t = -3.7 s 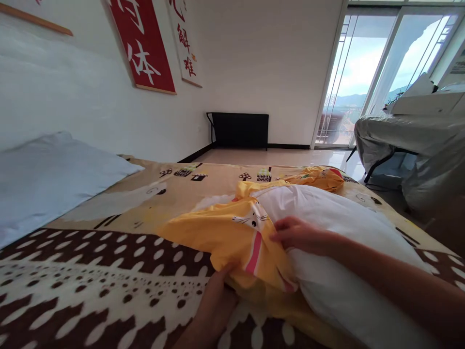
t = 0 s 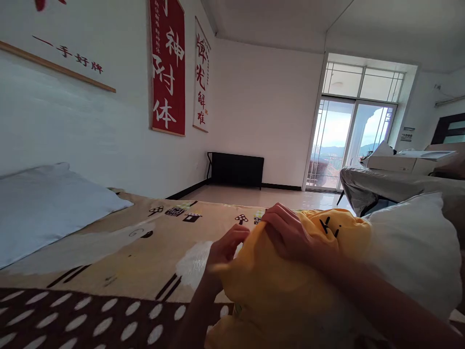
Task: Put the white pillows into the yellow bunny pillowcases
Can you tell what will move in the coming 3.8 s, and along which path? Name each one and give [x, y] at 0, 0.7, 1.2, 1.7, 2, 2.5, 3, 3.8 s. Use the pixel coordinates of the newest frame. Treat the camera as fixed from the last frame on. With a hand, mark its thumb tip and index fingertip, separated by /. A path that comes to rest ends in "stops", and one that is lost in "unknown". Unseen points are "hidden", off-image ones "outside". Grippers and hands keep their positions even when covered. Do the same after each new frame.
yellow bunny pillowcase: [283, 281] [281, 281] [278, 286] [283, 282] [283, 285] [281, 271] [281, 277] [278, 269]
white pillow: [403, 257] hidden hidden [432, 273] hidden [423, 266] [423, 272] [401, 259]
right hand: [268, 226]/[260, 227] [256, 231]/[253, 238] [247, 255]/[250, 255] [253, 233]/[257, 235] [249, 237]/[254, 239] [269, 226]/[279, 223] [248, 225]/[253, 227] [254, 214]/[255, 217]

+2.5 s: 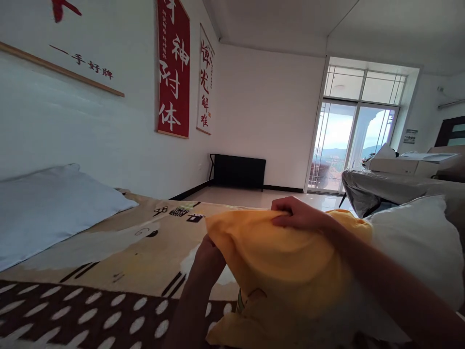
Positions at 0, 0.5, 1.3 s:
white pillow: [407, 252] [405, 255] [397, 251]
left hand: [239, 240]/[233, 237] [231, 232]/[231, 229] [243, 232]/[244, 233]
right hand: [273, 224]/[282, 221] [252, 222]/[257, 224] [258, 213]/[258, 216]

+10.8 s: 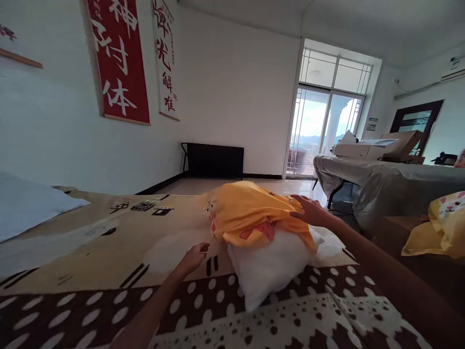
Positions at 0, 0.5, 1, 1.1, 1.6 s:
yellow bunny pillowcase: [256, 211] [250, 203] [242, 211] [240, 213] [248, 214]
white pillow: [269, 264] [269, 234] [248, 270] stops
right hand: [290, 214]/[289, 198] [290, 216]/[290, 218] [280, 236]/[282, 233] [278, 237]/[277, 230] [309, 222]/[302, 219]

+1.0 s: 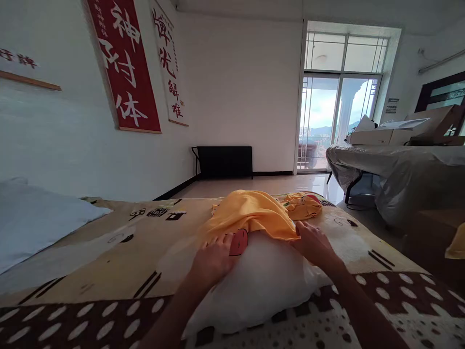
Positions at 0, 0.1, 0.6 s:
left hand: [234, 258]/[233, 243] [237, 259]/[237, 245] [202, 241]/[208, 244]
right hand: [293, 242]/[296, 237] [291, 243]/[289, 235] [326, 225]/[318, 222]

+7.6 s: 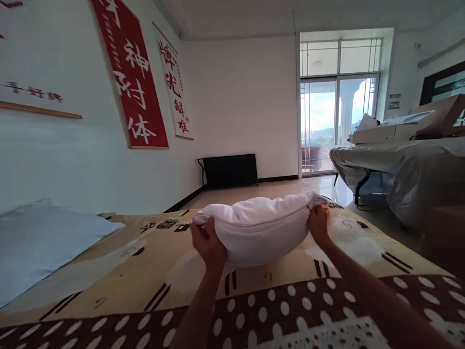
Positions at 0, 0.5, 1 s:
white pillow: [260, 231] [240, 241] [258, 268]
left hand: [210, 219]/[207, 221] [180, 233]/[182, 242] [205, 239]/[210, 252]
right hand: [310, 205]/[310, 211] [299, 199]/[297, 200] unknown

